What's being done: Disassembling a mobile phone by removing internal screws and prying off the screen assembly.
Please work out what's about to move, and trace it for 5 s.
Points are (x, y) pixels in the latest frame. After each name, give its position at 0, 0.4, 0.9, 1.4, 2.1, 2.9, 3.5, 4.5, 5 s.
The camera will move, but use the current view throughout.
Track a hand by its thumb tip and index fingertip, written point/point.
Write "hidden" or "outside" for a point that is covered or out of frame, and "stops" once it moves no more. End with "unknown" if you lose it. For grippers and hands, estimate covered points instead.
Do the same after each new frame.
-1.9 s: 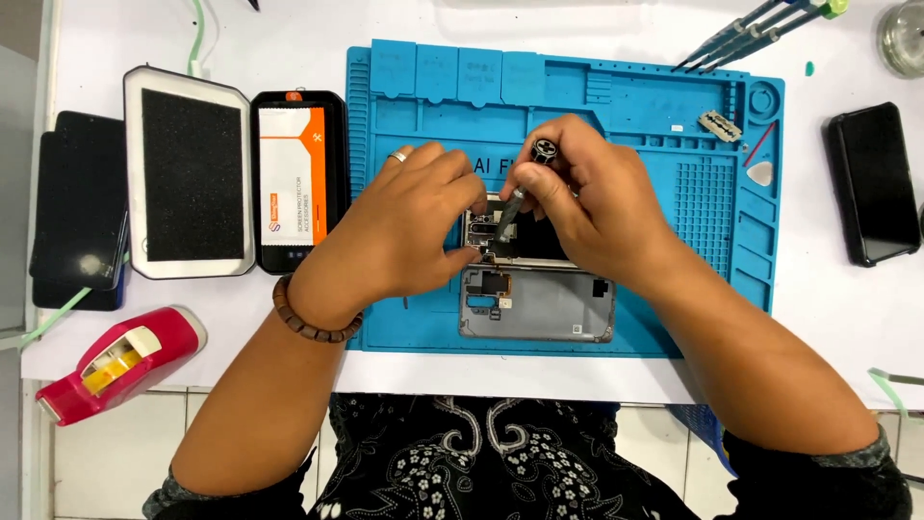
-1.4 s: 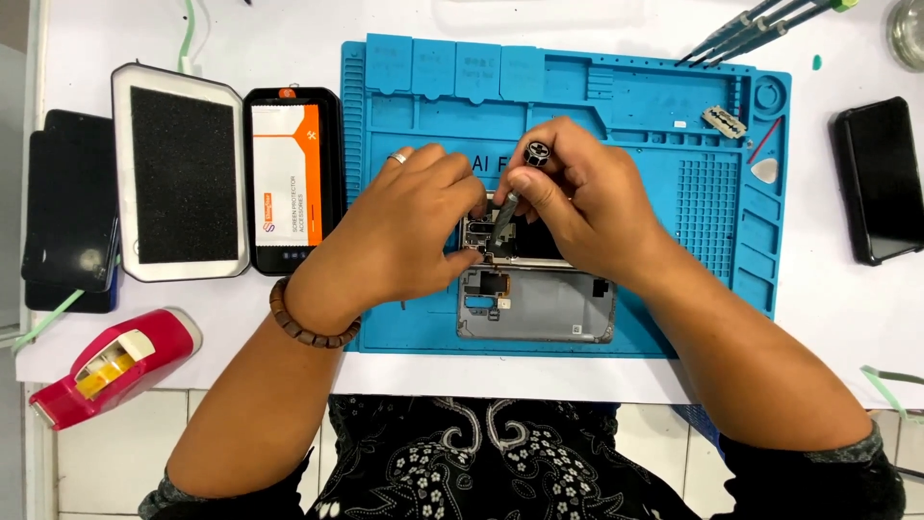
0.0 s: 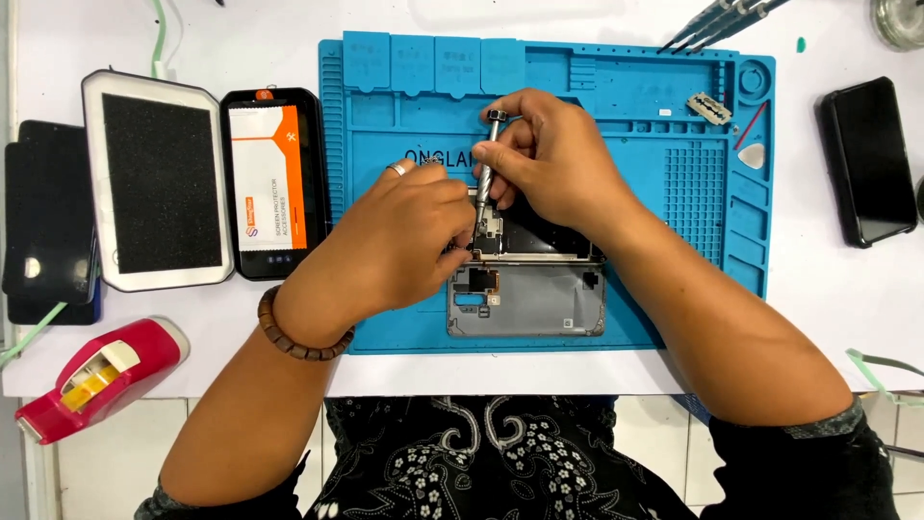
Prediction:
silver precision screwdriver: (485, 179) (485, 179) (484, 180) (507, 168) (474, 215) hidden hidden hidden (614, 160)
opened smartphone: (527, 228) (530, 231) (535, 231) (529, 225) (493, 239) (562, 216) stops
left hand: (467, 251)/(446, 259) (464, 253)/(448, 262) (467, 244)/(441, 271) (462, 272)/(455, 253) (459, 261)/(443, 250) (361, 146)/(338, 135) (278, 63)/(268, 76) unknown
right hand: (477, 147)/(483, 118) (477, 142)/(480, 124) (474, 143)/(475, 124) (506, 125)/(503, 101) (464, 197)/(453, 154) (394, 220)/(363, 190) (388, 249)/(380, 243) (611, 174)/(614, 136) (611, 177)/(612, 142)

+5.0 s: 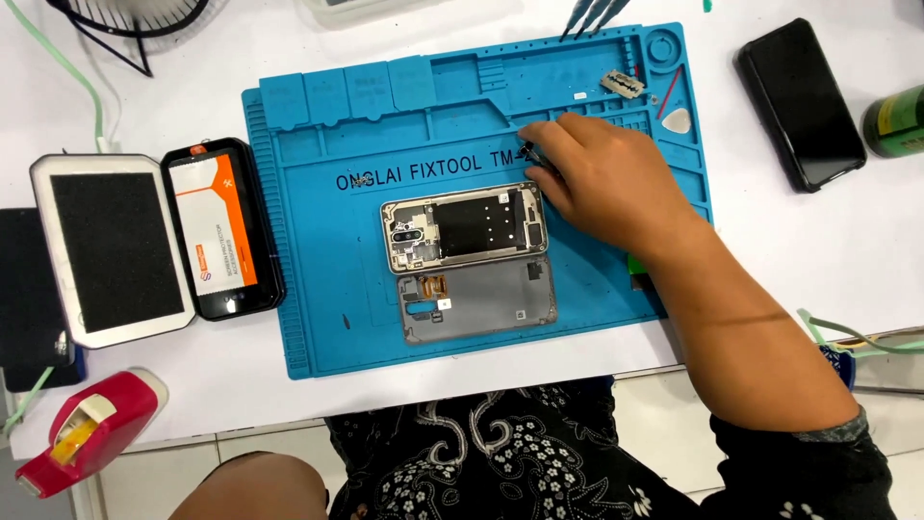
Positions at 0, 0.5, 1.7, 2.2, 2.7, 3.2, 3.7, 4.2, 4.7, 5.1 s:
silver precision screwdriver: (531, 153) hidden (565, 195) stops
opened smartphone: (465, 228) (466, 231) (457, 235) (459, 215) (497, 151) (522, 128) (550, 113) (557, 141) (545, 196) (542, 193)
gray phone back cover: (478, 299) (478, 299) (478, 304) (474, 300) (479, 302) (469, 291) (441, 254) (395, 97) (396, 100) (387, 97)
right hand: (536, 170)/(529, 136) (489, 257)/(477, 200) (509, 272)/(486, 196) (509, 262)/(493, 172) (532, 216)/(543, 108) (551, 198)/(568, 83) (571, 181)/(595, 67) (579, 233)/(563, 111) (632, 225)/(530, 254) (585, 228)/(502, 237)

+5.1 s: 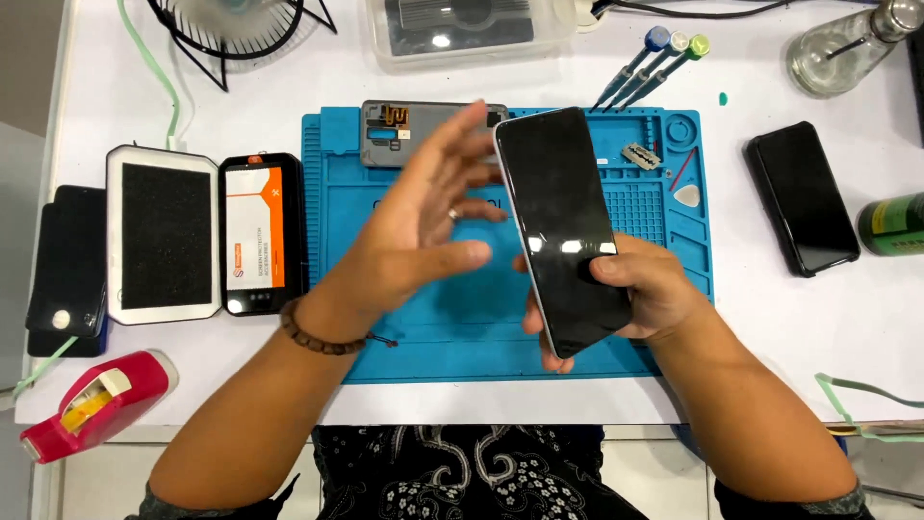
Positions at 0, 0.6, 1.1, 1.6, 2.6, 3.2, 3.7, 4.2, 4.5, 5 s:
opened smartphone: (563, 231) (495, 236) (507, 254) (496, 249) (498, 243) (492, 243) (494, 243) (495, 242) (500, 244) (493, 238)
green-handled pry blade: (646, 325) (646, 325) (651, 329) (562, 250) (560, 272) (555, 291) (562, 276) (560, 248) (551, 245) (689, 242)
left hand: (488, 247)/(484, 111) (512, 294)/(494, 160) (530, 293)/(489, 152) (530, 281)/(495, 157) (531, 297)/(487, 181) (529, 279)/(483, 192) (534, 285)/(484, 188) (535, 296)/(490, 187) (540, 301)/(500, 189) (528, 296)/(489, 175)
right hand: (595, 270)/(517, 269) (593, 274)/(591, 212) (634, 342)/(654, 328) (546, 261)/(545, 244) (534, 269)/(541, 260) (529, 275)/(542, 266) (536, 267)/(542, 262) (534, 264)/(533, 256) (536, 273)/(530, 257) (674, 253)/(667, 231)

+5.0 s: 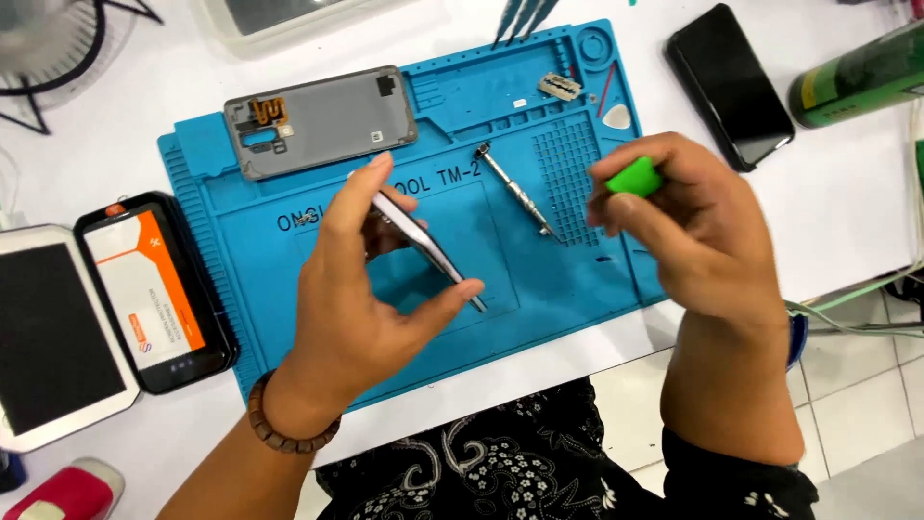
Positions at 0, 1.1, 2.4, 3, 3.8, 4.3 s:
opened smartphone: (416, 238) (431, 257) (441, 178) (439, 180) (449, 162) (447, 165)
green-handled pry blade: (631, 181) (811, 209) stops
left hand: (474, 289)/(387, 167) (469, 308)/(378, 160) (382, 220)/(330, 167) (379, 219)/(339, 191) (380, 206)/(370, 188) (381, 208)/(386, 211)
right hand: (617, 196)/(605, 174) (711, 199)/(729, 152) (445, 244)/(486, 128) (445, 244)/(482, 132) (447, 235)/(492, 122) (451, 235)/(489, 124)

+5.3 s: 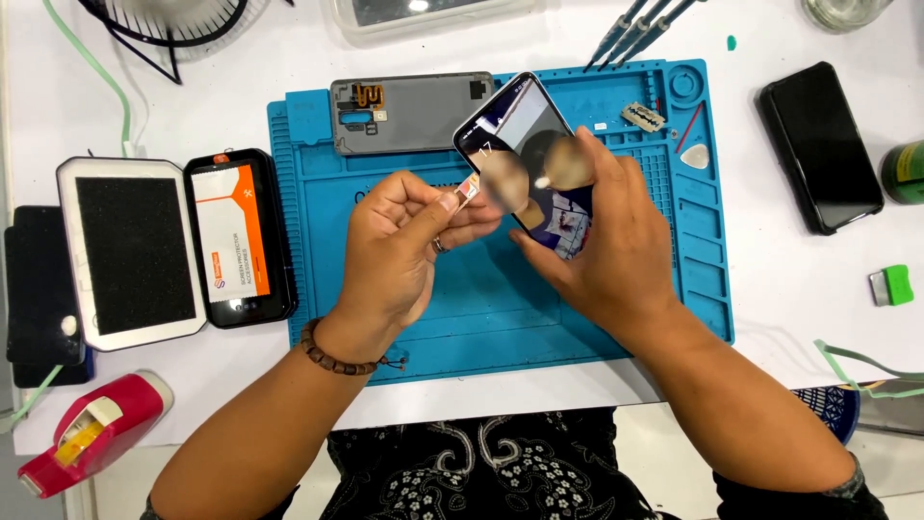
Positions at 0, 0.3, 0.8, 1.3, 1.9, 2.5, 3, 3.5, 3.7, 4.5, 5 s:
opened smartphone: (534, 165) (553, 153) (564, 147) (548, 156) (548, 155) (550, 162) (537, 217) (535, 228) (536, 229) (513, 207) (512, 195)
SIM card tray: (465, 192) (466, 187) (455, 181) (454, 176) (455, 174) (458, 174) hidden hidden hidden hidden hidden
left hand: (457, 193)/(454, 205) (455, 192)/(450, 206) (443, 178)/(439, 194) (447, 174)/(432, 195) (446, 173)/(429, 188) (452, 168)/(428, 182) (476, 210)/(464, 130) (457, 222)/(453, 148) (448, 219)/(453, 148) (434, 204)/(420, 167) (461, 216)/(460, 165)
right hand: (518, 235)/(582, 130) (529, 224)/(604, 121) (536, 219)/(616, 115) (525, 231)/(603, 123) (527, 232)/(600, 122) (535, 245)/(578, 136) (605, 231)/(492, 221) (606, 227)/(487, 239) (605, 227)/(487, 239) (509, 283)/(522, 173) (497, 281)/(549, 157)

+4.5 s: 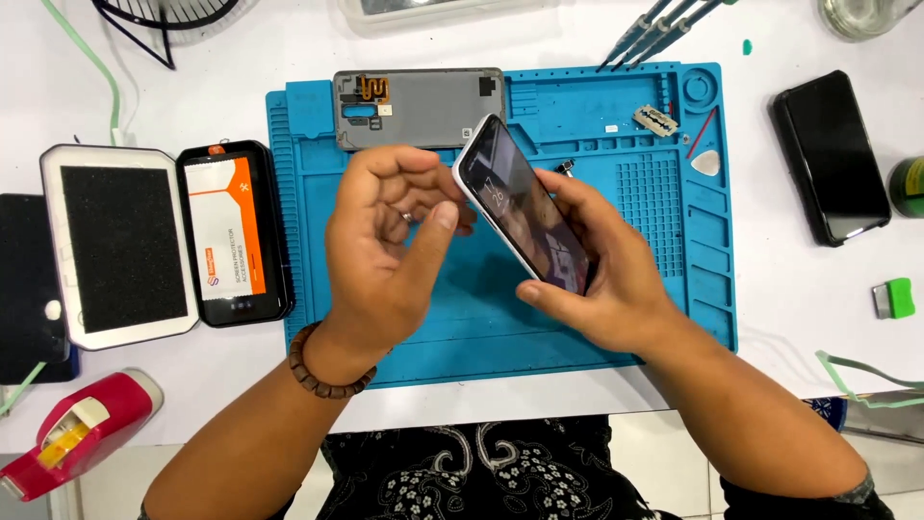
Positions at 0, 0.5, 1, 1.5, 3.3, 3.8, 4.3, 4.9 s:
opened smartphone: (525, 209) (526, 197) (525, 197) (507, 260) (472, 307) (492, 316) stops
pink tape dispenser: (81, 432) (81, 432) (81, 432) (81, 432) (89, 431) (232, 403) (814, 275) (795, 213)
left hand: (447, 206)/(433, 166) (474, 218)/(474, 164) (475, 218)/(476, 164) (500, 251)/(514, 188) (132, 450)/(36, 418) (271, 429)/(153, 366) (757, 406)/(774, 299) (639, 375)/(671, 294)
right hand: (519, 288)/(536, 174) (506, 285)/(564, 158) (508, 278)/(563, 158) (526, 290)/(538, 189) (503, 347)/(484, 267) (535, 384)/(524, 308) (746, 319)/(736, 261) (781, 252)/(803, 196)

